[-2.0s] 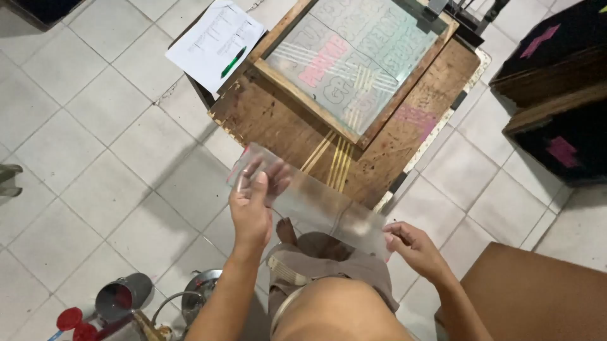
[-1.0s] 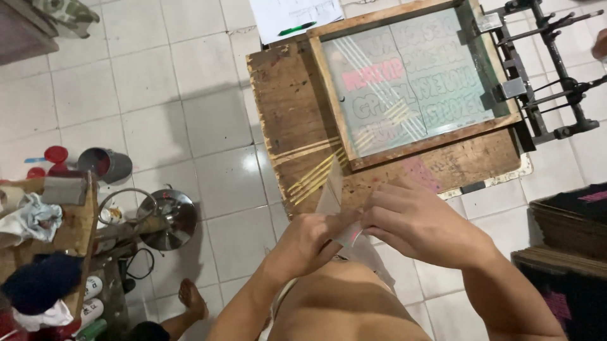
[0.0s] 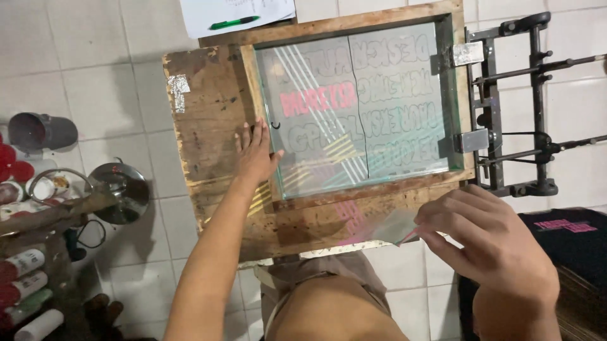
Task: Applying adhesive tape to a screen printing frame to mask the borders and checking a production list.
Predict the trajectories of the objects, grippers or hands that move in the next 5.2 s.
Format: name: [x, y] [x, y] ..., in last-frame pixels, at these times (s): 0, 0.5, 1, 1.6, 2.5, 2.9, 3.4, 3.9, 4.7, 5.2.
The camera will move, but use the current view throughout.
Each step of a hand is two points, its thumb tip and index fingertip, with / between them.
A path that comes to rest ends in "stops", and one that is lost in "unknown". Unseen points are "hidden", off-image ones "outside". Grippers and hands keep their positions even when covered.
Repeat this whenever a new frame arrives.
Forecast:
long clear tape strip with a red end: [384, 230] [385, 205] [440, 143] [359, 135] [353, 127] [353, 127] [351, 125] [353, 126] [358, 124] [349, 125]
left hand: [282, 150]/[264, 123] [316, 153]/[288, 124] [335, 189]/[336, 185] [291, 139]/[285, 142] [285, 131]/[278, 136] [286, 131]/[278, 136] [286, 130]/[278, 136] [282, 144]/[284, 124] [389, 140]/[361, 108] [426, 155]/[421, 116]
right hand: [422, 232]/[424, 229] [426, 223]/[428, 215] [532, 113]/[542, 106] [421, 124]/[426, 125] [411, 113]/[417, 115] [411, 114]/[417, 116] [413, 114]/[418, 117] [412, 110]/[418, 116] [416, 107]/[420, 110] [431, 110]/[432, 99]

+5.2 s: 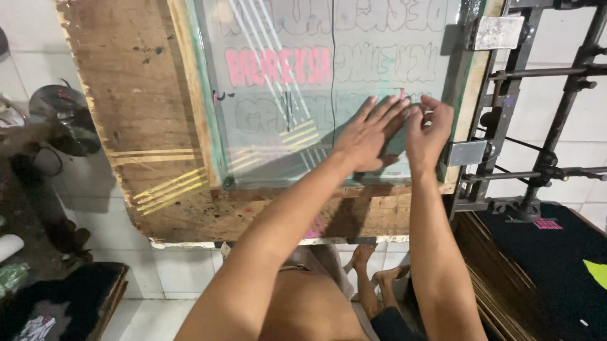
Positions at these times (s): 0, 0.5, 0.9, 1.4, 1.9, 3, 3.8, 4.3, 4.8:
long clear tape strip with a red end: [315, 112] [298, 130] stops
left hand: [399, 167]/[406, 115] [270, 125]/[248, 93] [247, 219]/[231, 185] [143, 316]/[124, 293] outside outside outside outside outside
right hand: [420, 109]/[425, 96] [327, 122]/[351, 95] [238, 131]/[225, 107] [235, 127]/[231, 94] [119, 249]/[76, 241] outside outside outside outside

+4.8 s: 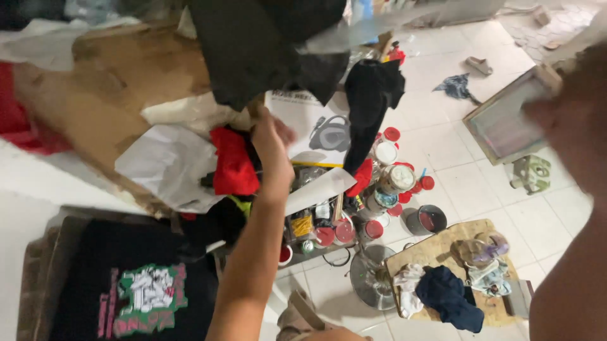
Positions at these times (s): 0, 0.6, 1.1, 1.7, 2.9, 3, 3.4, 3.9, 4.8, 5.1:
long clear tape strip with dark marks: [398, 21] outside outside outside outside outside outside outside outside outside
left hand: [263, 109]/[274, 132] [481, 314]/[503, 272] outside outside outside outside outside outside outside outside
right hand: [518, 114]/[522, 118] outside outside outside unknown

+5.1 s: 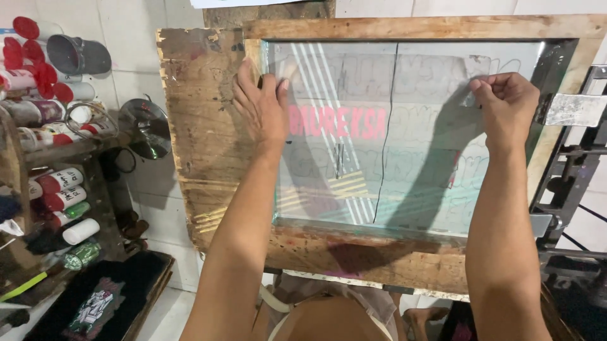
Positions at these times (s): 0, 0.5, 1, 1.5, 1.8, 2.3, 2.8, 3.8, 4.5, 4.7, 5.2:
long clear tape strip with dark marks: [379, 81] [380, 78] [386, 75] [378, 72] [362, 73] stops
roll of clear adhesive tape: hidden hidden hidden hidden hidden hidden outside outside outside outside [138, 116]
left hand: [284, 83]/[275, 87] [265, 94]/[265, 70] [349, 98]/[301, 51] [481, 122]/[479, 63] [343, 83]/[325, 49] [337, 113]/[304, 73] [143, 294]/[144, 275] outside unknown
right hand: [475, 79]/[483, 84] [475, 77]/[481, 82] [477, 75]/[485, 80] [503, 65]/[504, 66] [365, 119]/[384, 78] [390, 86]/[416, 48] [289, 188]/[289, 180] [45, 162]/[55, 148] [79, 140]/[102, 129] [66, 107]/[88, 93] [87, 121]/[116, 107]

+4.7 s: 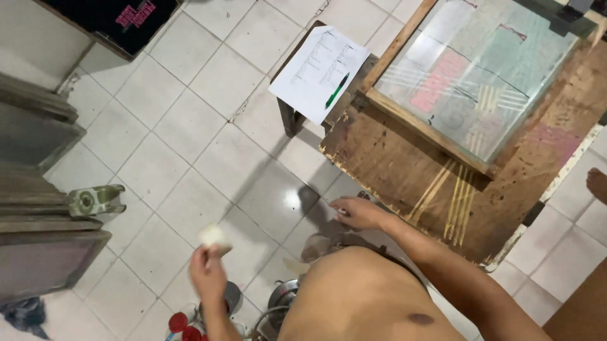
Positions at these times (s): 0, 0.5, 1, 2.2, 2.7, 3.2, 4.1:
roll of clear adhesive tape: [214, 239] [370, 180] [333, 158] [319, 163] [333, 171] [384, 214] [391, 212]
left hand: [213, 252]/[213, 252] [361, 158]/[366, 156] [319, 123]/[332, 113] [311, 107]/[322, 111] [331, 133]/[343, 138] [397, 201]/[399, 203] [403, 200]/[405, 199]
right hand: [336, 220]/[331, 208] [374, 180]/[372, 166] [330, 158]/[343, 142] [312, 157]/[329, 144] [328, 164]/[342, 152] [387, 226]/[402, 206] [403, 230]/[418, 207]

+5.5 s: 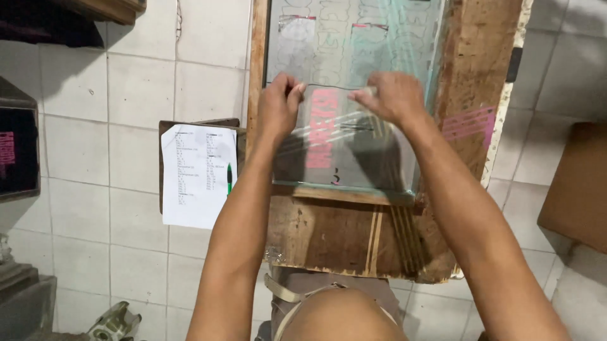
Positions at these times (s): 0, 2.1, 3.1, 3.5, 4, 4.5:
roll of clear adhesive tape: [376, 112] [369, 279] [360, 247] stops
short piece of clear tape: [327, 95] hidden [330, 165] [338, 84] [336, 79] [335, 77]
left hand: [298, 90]/[296, 96] outside [315, 156]/[303, 147] [316, 76]/[310, 68] [315, 71]/[307, 76] [314, 73]/[308, 79]
right hand: [348, 102]/[364, 95] [376, 310]/[379, 305] [350, 170]/[353, 163] [361, 85]/[368, 89] [355, 80]/[362, 81] [355, 81]/[361, 81]

